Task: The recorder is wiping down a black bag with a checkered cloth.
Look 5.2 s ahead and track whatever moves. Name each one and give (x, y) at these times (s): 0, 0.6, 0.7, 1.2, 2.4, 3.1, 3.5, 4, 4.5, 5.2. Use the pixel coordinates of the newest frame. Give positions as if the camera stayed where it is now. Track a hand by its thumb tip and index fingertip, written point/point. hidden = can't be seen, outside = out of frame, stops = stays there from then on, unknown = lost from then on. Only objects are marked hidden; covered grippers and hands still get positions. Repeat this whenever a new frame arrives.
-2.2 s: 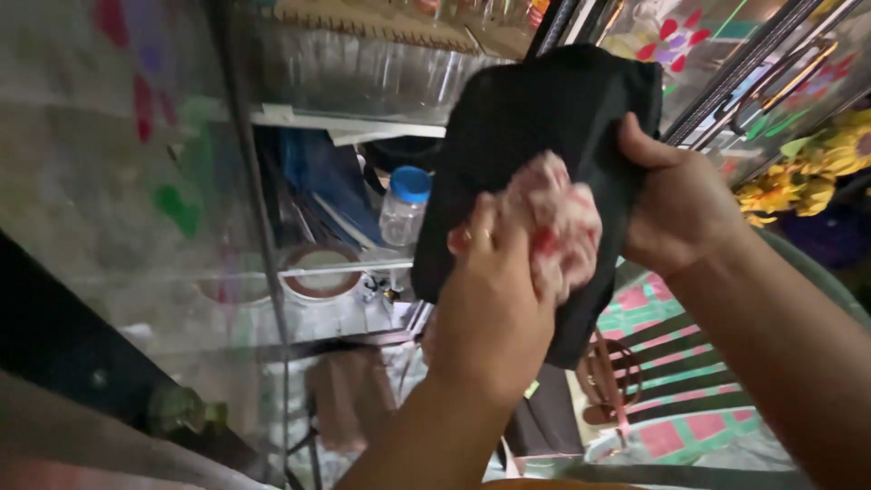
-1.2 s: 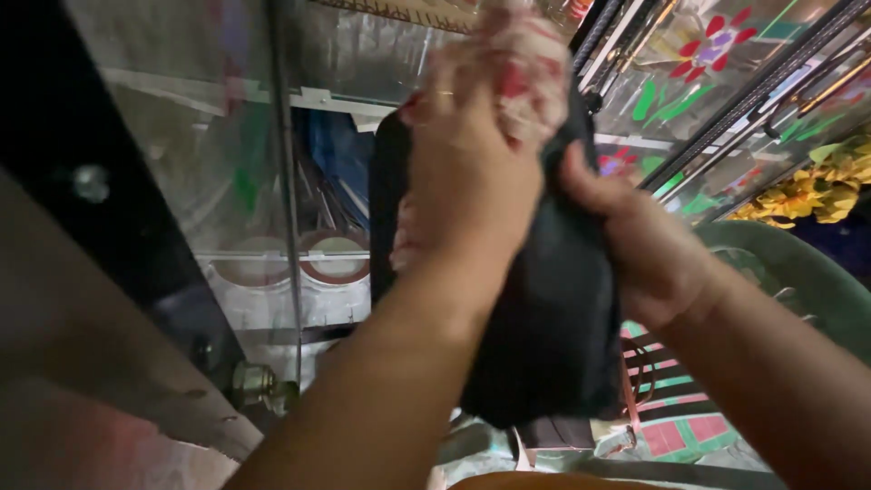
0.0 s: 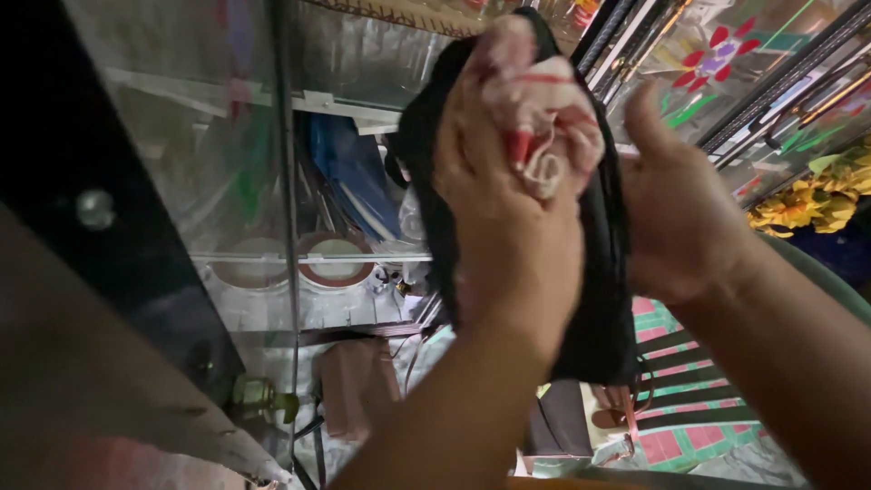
black fabric bag: (524, 204) (507, 202) (508, 188) (521, 180) (527, 210) (513, 240) (518, 276) (524, 275) (543, 266) (547, 230)
red and white checkered cloth: (538, 120) (434, 139) (429, 140) (449, 146) (449, 182) (590, 161) (540, 152) (609, 125) (475, 147) (563, 209)
left hand: (573, 146)/(483, 74) (463, 141)/(427, 107) (464, 147)/(425, 113) (449, 146)/(419, 134) (539, 197)/(533, 190) (595, 172)/(548, 112) (564, 164)/(512, 107) (614, 118)/(595, 81) (492, 160)/(462, 123) (565, 270)/(580, 211)
right hand: (648, 79)/(511, 132) (549, 190)/(498, 192) (548, 208)/(505, 237) (585, 213)/(547, 212) (625, 159)/(549, 184) (595, 229)/(559, 223) (589, 246)/(548, 218) (581, 267)/(542, 209) (577, 232)/(558, 191) (625, 163)/(583, 190)

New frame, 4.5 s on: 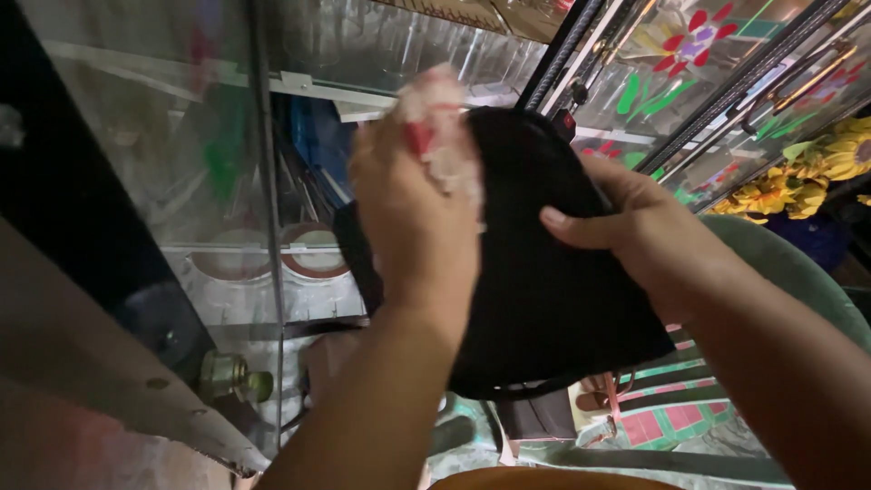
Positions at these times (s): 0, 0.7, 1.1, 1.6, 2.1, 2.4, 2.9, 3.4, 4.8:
black fabric bag: (510, 259) (515, 221) (524, 173) (570, 236) (528, 227) (487, 244) (497, 288) (533, 223) (531, 155)
red and white checkered cloth: (438, 136) (530, 200) (592, 201) (424, 265) (446, 237) (558, 143) (581, 164) (495, 143) (579, 191)
left hand: (457, 150)/(425, 111) (533, 262)/(546, 202) (607, 239)/(604, 183) (419, 174)/(384, 174) (432, 130)/(428, 141) (498, 145)/(475, 108) (595, 205)/(538, 110) (535, 152)/(493, 126) (617, 246)/(604, 227)
right hand: (544, 224)/(525, 182) (592, 153)/(551, 180) (636, 144)/(613, 149) (642, 145)/(605, 177) (553, 332)/(494, 192) (554, 230)/(519, 148) (599, 226)/(561, 216) (629, 117)/(554, 134) (607, 151)/(562, 158)

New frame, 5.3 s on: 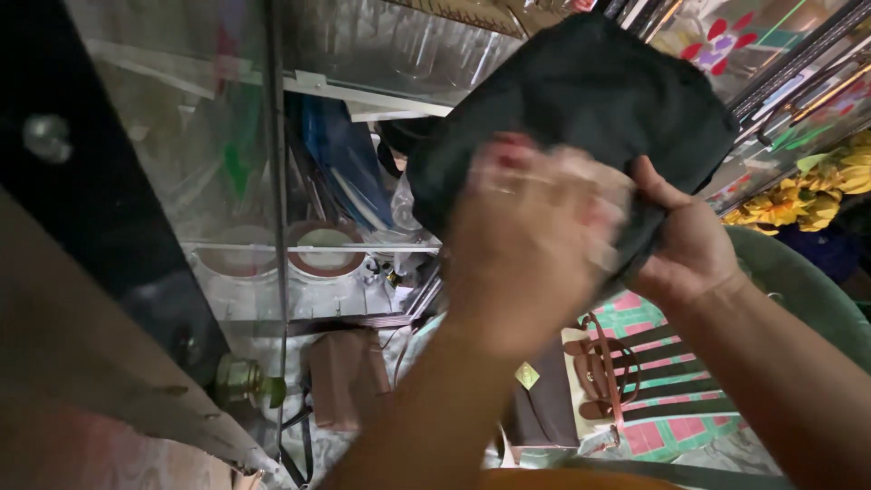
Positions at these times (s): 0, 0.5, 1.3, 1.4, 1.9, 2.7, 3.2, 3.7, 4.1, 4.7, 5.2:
black fabric bag: (572, 157) (566, 190) (567, 257) (563, 265) (574, 288) (540, 270) (547, 247) (475, 245) (512, 242) (520, 273) (544, 260)
red and white checkered cloth: (565, 191) (558, 172) (557, 198) (595, 162) (623, 144) (611, 133) (436, 200) (585, 230) (458, 182) (613, 153) (560, 134)
left hand: (588, 217)/(568, 179) (595, 207)/(570, 161) (558, 198)/(543, 185) (624, 181)/(587, 136) (660, 182)/(649, 117) (629, 153)/(588, 108) (440, 154)/(423, 157) (587, 242)/(574, 193) (483, 178)/(454, 134) (615, 181)/(605, 125) (553, 128)/(535, 84)
right hand: (648, 158)/(599, 158) (635, 174)/(581, 172) (603, 242)/(575, 228) (616, 246)/(582, 237) (600, 255)/(552, 216) (578, 271)/(558, 247) (614, 280)/(559, 242) (588, 172)/(550, 192) (582, 236)/(547, 216) (592, 243)/(556, 176) (583, 232)/(558, 191)

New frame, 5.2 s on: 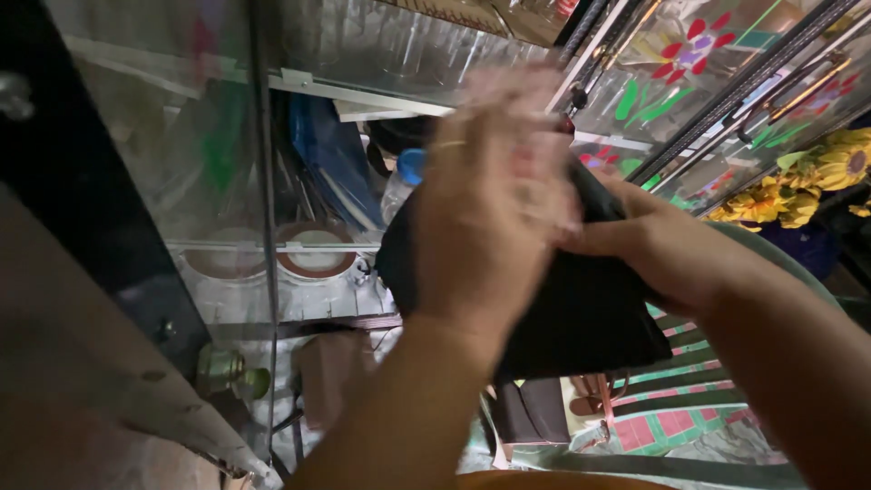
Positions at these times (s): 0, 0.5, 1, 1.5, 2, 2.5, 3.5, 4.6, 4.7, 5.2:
black fabric bag: (524, 265) (548, 250) (535, 259) (539, 245) (557, 255) (562, 279) (491, 253) (526, 264) (551, 252) (562, 237)
red and white checkered cloth: (528, 143) (448, 187) (417, 184) (432, 176) (493, 161) (440, 182) (553, 130) (569, 162) (492, 161) (475, 163)
left hand: (521, 137)/(501, 96) (458, 163)/(444, 145) (418, 155)/(399, 145) (444, 150)/(432, 136) (508, 159)/(497, 131) (445, 137)/(426, 145) (563, 155)/(529, 95) (570, 194)/(562, 132) (515, 162)/(491, 103) (504, 131)/(486, 109)
right hand: (560, 237)/(535, 198) (597, 246)/(558, 182) (585, 268)/(538, 162) (599, 259)/(586, 189) (610, 255)/(608, 184) (626, 249)/(615, 175) (566, 268)/(541, 206) (590, 249)/(572, 184) (581, 257)/(573, 183) (591, 263)/(574, 199)

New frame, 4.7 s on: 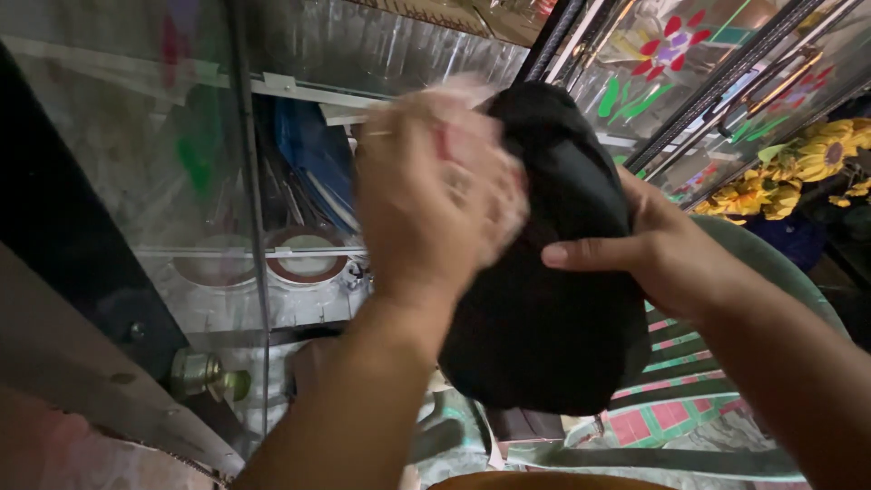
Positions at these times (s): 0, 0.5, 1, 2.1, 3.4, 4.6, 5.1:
black fabric bag: (531, 252) (541, 237) (532, 239) (480, 242) (486, 227) (540, 226) (543, 240)
red and white checkered cloth: (470, 163) (452, 165) (492, 164) (502, 155) (521, 161) (444, 165) (454, 201)
left hand: (492, 163)/(466, 105) (480, 132)/(461, 110) (498, 159)/(462, 113) (519, 169)/(498, 128) (516, 164)/(505, 147) (461, 102)/(489, 107) (477, 141)/(461, 139)
right hand: (561, 256)/(550, 182) (571, 262)/(552, 198) (578, 242)/(554, 183) (567, 280)/(534, 227) (612, 162)/(556, 159) (592, 234)/(577, 201) (613, 229)/(591, 192)

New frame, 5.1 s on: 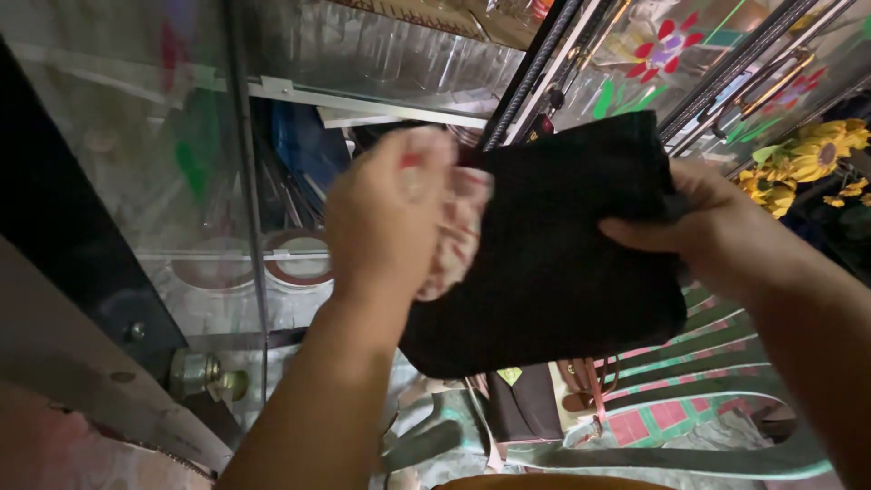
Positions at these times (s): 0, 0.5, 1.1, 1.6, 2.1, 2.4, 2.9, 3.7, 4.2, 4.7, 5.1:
black fabric bag: (538, 248) (487, 213) (500, 210) (489, 181) (491, 198) (443, 206) (447, 211) (466, 244) (477, 248) (476, 272) (487, 230)
red and white checkered cloth: (446, 211) (519, 199) (451, 240) (428, 263) (357, 284) (430, 265) (487, 200) (428, 135) (426, 179) (384, 178) (522, 175)
left hand: (467, 152)/(452, 150) (417, 123)/(484, 120) (380, 144)/(410, 207) (393, 217)/(390, 241) (431, 257)/(423, 226) (441, 202)/(435, 197) (520, 242)/(511, 206) (456, 144)/(448, 105) (501, 162)/(449, 111) (445, 101)/(464, 76) (528, 160)/(488, 163)
right hand: (606, 237)/(584, 200) (543, 242)/(515, 181) (548, 236)/(512, 205) (625, 187)/(562, 192) (551, 233)/(538, 234) (539, 226)/(498, 241) (556, 226)/(519, 231) (549, 259)/(504, 247) (560, 263)/(516, 233) (569, 273)/(522, 221) (598, 243)/(563, 216)

